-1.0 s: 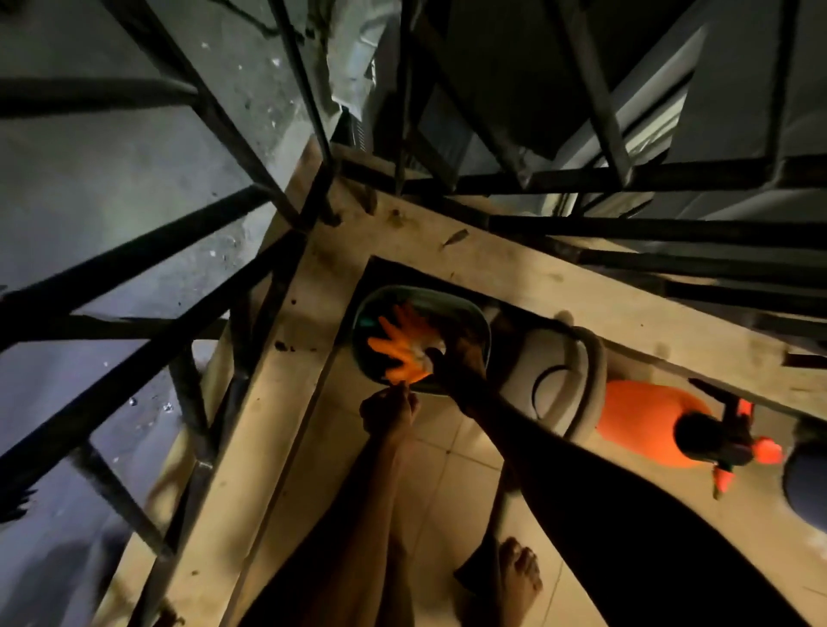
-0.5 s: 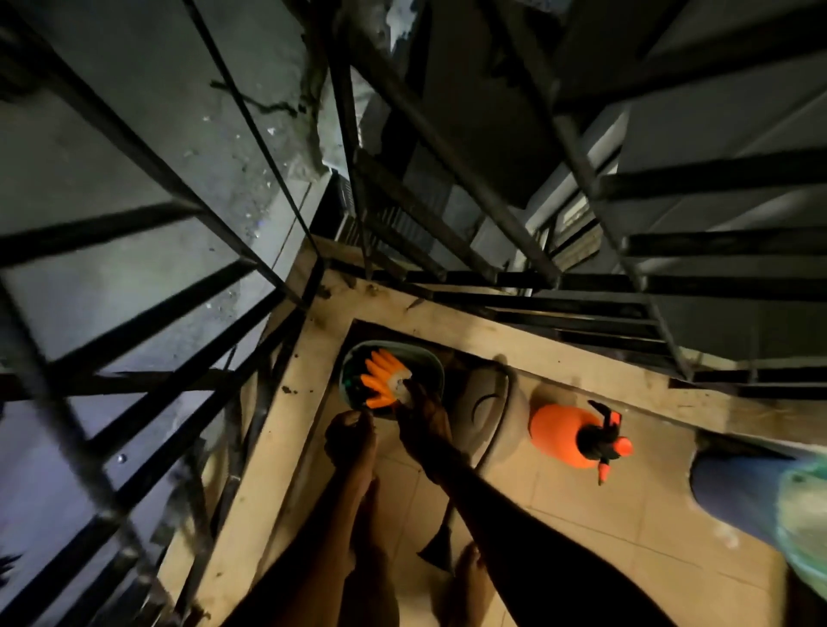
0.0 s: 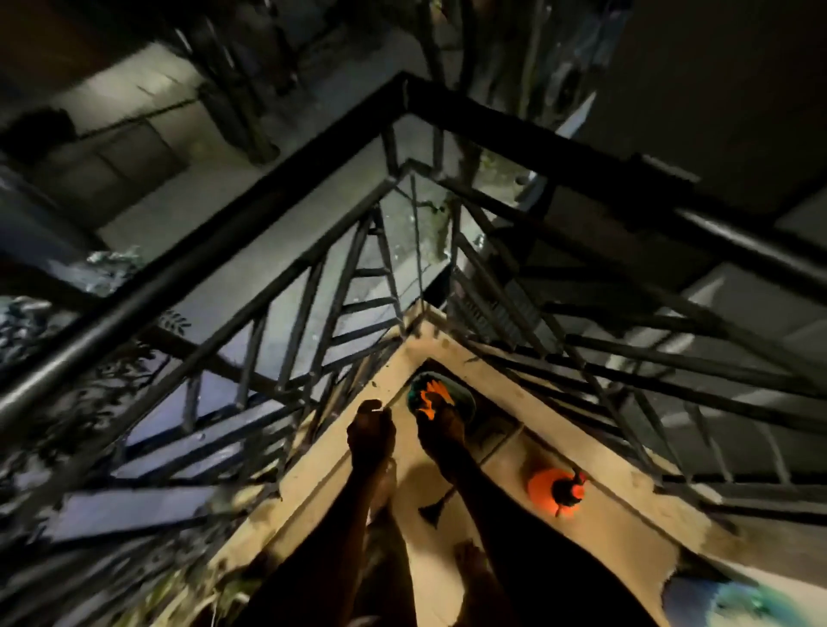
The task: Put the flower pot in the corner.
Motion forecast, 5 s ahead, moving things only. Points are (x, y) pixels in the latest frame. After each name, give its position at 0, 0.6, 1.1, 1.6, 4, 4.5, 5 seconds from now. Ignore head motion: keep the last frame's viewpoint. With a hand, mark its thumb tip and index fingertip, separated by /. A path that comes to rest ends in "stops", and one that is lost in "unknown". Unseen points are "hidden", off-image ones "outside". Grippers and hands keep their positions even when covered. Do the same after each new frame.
left hand: (386, 404)/(385, 410) outside outside outside outside outside unknown
right hand: (417, 409)/(431, 392) (297, 618)/(291, 583) outside outside unknown

